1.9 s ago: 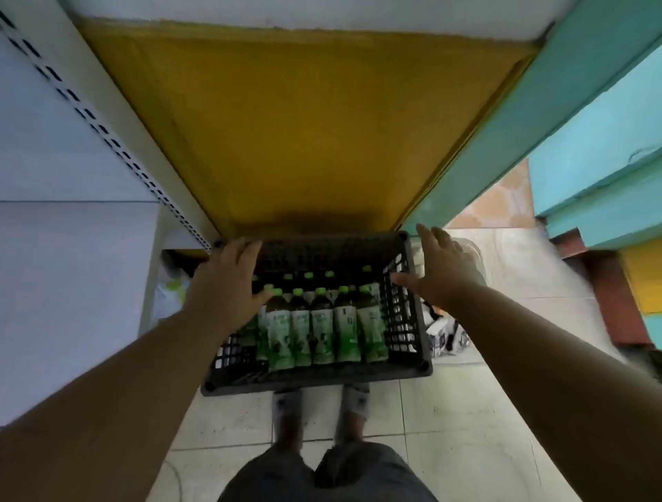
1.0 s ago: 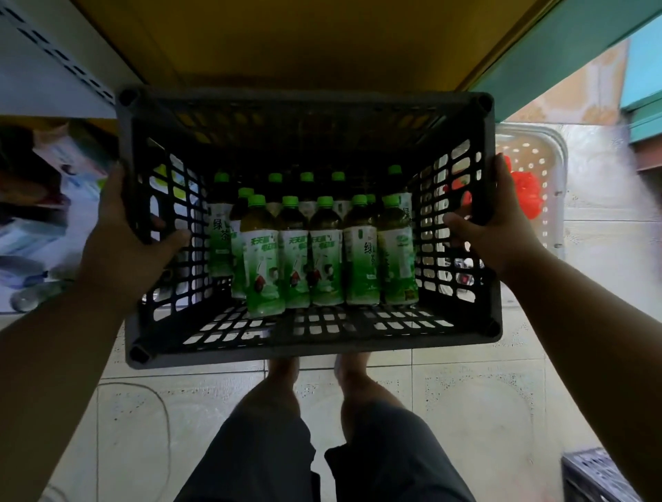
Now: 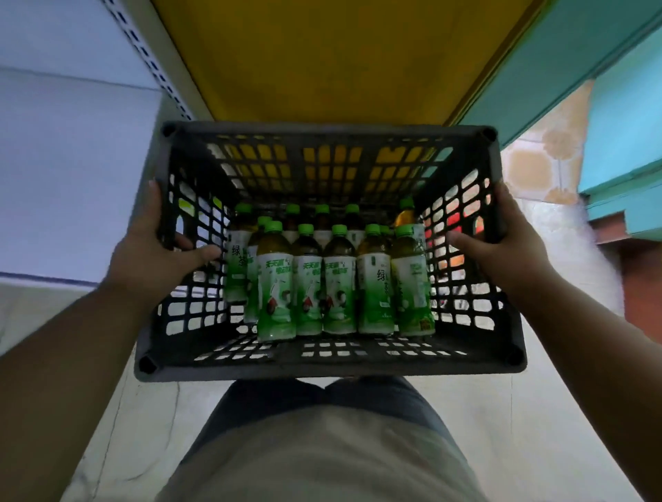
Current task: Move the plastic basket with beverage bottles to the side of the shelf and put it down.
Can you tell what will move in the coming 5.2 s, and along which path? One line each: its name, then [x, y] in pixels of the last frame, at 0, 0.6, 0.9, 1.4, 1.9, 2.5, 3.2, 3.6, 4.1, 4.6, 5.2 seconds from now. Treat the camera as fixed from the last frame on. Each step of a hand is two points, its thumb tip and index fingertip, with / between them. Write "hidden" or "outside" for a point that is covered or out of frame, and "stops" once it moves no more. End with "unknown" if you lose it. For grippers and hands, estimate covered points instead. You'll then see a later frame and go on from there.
black plastic basket: [331, 252] [242, 495] outside outside outside hidden hidden hidden hidden hidden hidden
green tea bottle: [275, 283] outside outside outside outside outside hidden hidden hidden hidden hidden
green tea bottle: [255, 271] outside outside outside outside outside hidden hidden hidden hidden hidden
green tea bottle: [307, 281] [244, 501] outside outside outside outside hidden hidden hidden hidden hidden
green tea bottle: [339, 281] [282, 462] outside outside outside outside hidden hidden hidden hidden hidden
left hand: [218, 244]/[150, 174] outside outside unknown
right hand: [446, 240]/[487, 174] [345, 359]/[340, 190] outside outside unknown

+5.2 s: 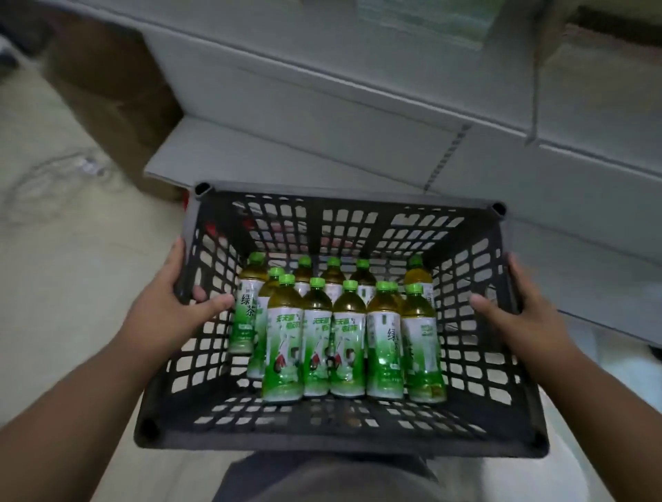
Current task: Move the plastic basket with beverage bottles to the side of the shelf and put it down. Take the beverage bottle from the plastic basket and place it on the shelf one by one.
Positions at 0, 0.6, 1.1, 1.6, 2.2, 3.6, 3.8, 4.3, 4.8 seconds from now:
black plastic basket: [344, 321] [301, 358] [305, 355] [291, 332] [253, 325] stops
green tea bottle: [283, 341] [271, 399] [305, 409] [313, 414] [307, 408] [478, 341] [486, 305] [464, 230] [469, 222]
green tea bottle: [263, 324] [256, 408] [294, 415] [300, 420] [295, 418] hidden hidden hidden hidden
green tea bottle: [316, 338] [291, 383] [310, 389] stops
green tea bottle: [349, 340] [307, 364] [317, 374] [320, 375] [313, 376] stops
left hand: [232, 293]/[180, 228] [223, 419]/[158, 423] [276, 429]/[241, 442] [280, 432]/[246, 449] [298, 429]/[252, 450] [487, 362]/[435, 330] [486, 328]/[443, 293] [459, 254]/[430, 224] [457, 248]/[429, 220]
right hand: [472, 299]/[510, 247] [329, 293]/[325, 252] [317, 326]/[306, 301] [322, 334]/[310, 310] [285, 420]/[288, 395] [480, 352]/[474, 324] [490, 309]/[489, 287] [452, 220]/[461, 210] [455, 224]/[476, 205]

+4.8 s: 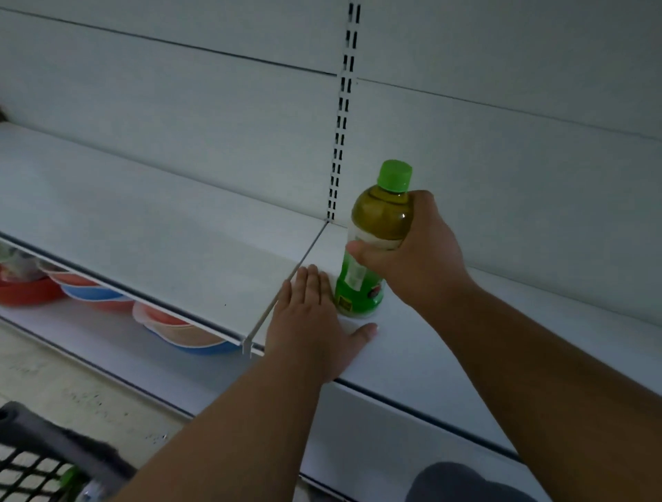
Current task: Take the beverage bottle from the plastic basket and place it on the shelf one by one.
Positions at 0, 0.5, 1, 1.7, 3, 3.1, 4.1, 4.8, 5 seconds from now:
green tea bottle: [374, 240] [366, 184] [375, 186] stops
left hand: [373, 320]/[321, 262] [375, 321]/[320, 262] [373, 318]/[320, 262] outside outside outside unknown
right hand: [345, 245]/[389, 203] [341, 181]/[384, 155] [353, 229]/[401, 188] outside outside outside unknown

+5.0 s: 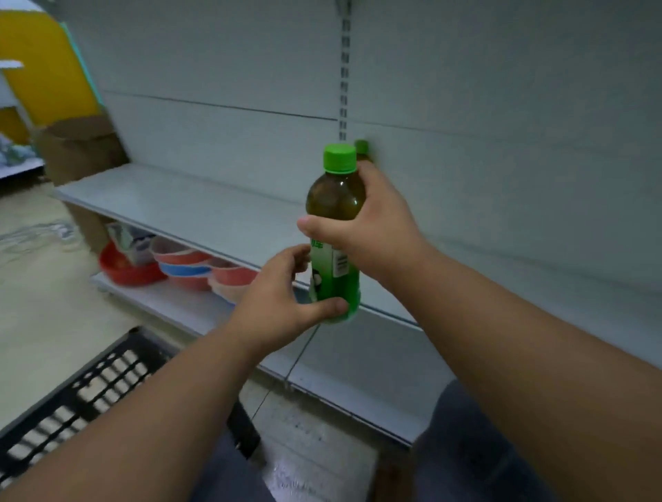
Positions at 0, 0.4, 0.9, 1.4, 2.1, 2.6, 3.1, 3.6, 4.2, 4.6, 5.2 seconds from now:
green tea bottle: [336, 234] [405, 210] [391, 217] [383, 191] stops
green tea bottle: outside outside outside outside outside outside outside outside outside outside [80, 335]
left hand: [350, 308]/[315, 249] [397, 288]/[373, 239] [385, 279]/[355, 244] [385, 280]/[356, 242] [372, 280]/[345, 243] [117, 401]/[83, 360] outside outside outside outside [149, 394]/[95, 355]
right hand: [296, 223]/[326, 180] [376, 201]/[409, 179] [374, 239]/[399, 232] [368, 210]/[392, 200] [360, 254]/[374, 222] [126, 393]/[116, 341] outside/[5, 492] outside/[82, 491] outside outside/[12, 493] [10, 329]/[44, 293]

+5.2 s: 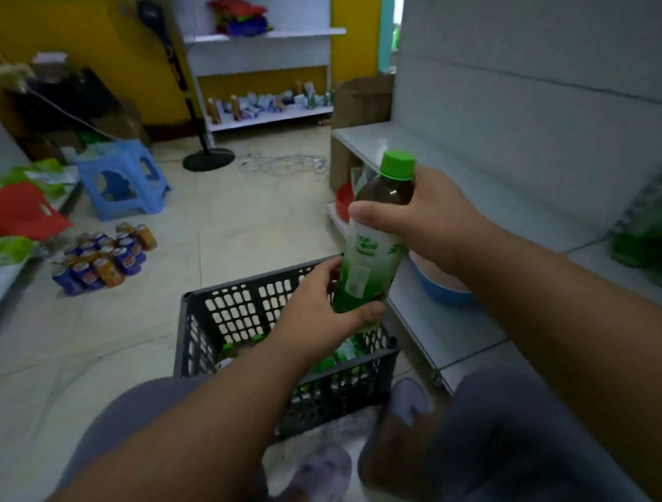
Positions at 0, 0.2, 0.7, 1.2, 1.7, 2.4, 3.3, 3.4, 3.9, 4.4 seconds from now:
green tea bottle: [373, 238] [514, 233] outside outside outside outside stops
left hand: [391, 309]/[356, 258] [500, 321]/[465, 255] outside outside outside outside/[652, 291] [272, 331]/[253, 296] [271, 338]/[254, 310] [271, 345]/[232, 332] [270, 346]/[233, 334]
right hand: [349, 211]/[363, 196] [483, 197]/[501, 183] outside outside outside outside [281, 315]/[291, 275] [277, 326]/[287, 293] [284, 360]/[297, 337] [276, 359]/[295, 333]

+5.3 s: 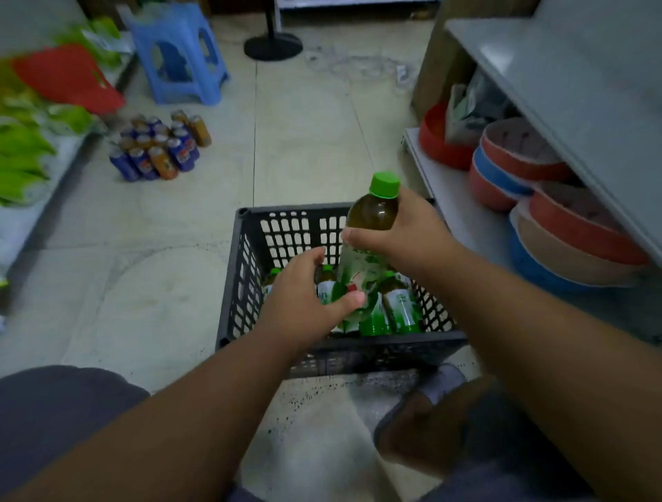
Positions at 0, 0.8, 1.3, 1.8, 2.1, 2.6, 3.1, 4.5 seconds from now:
green tea bottle: [367, 248] hidden outside outside outside outside hidden hidden
left hand: [365, 295]/[323, 246] outside outside outside outside outside outside [342, 297]/[297, 264]

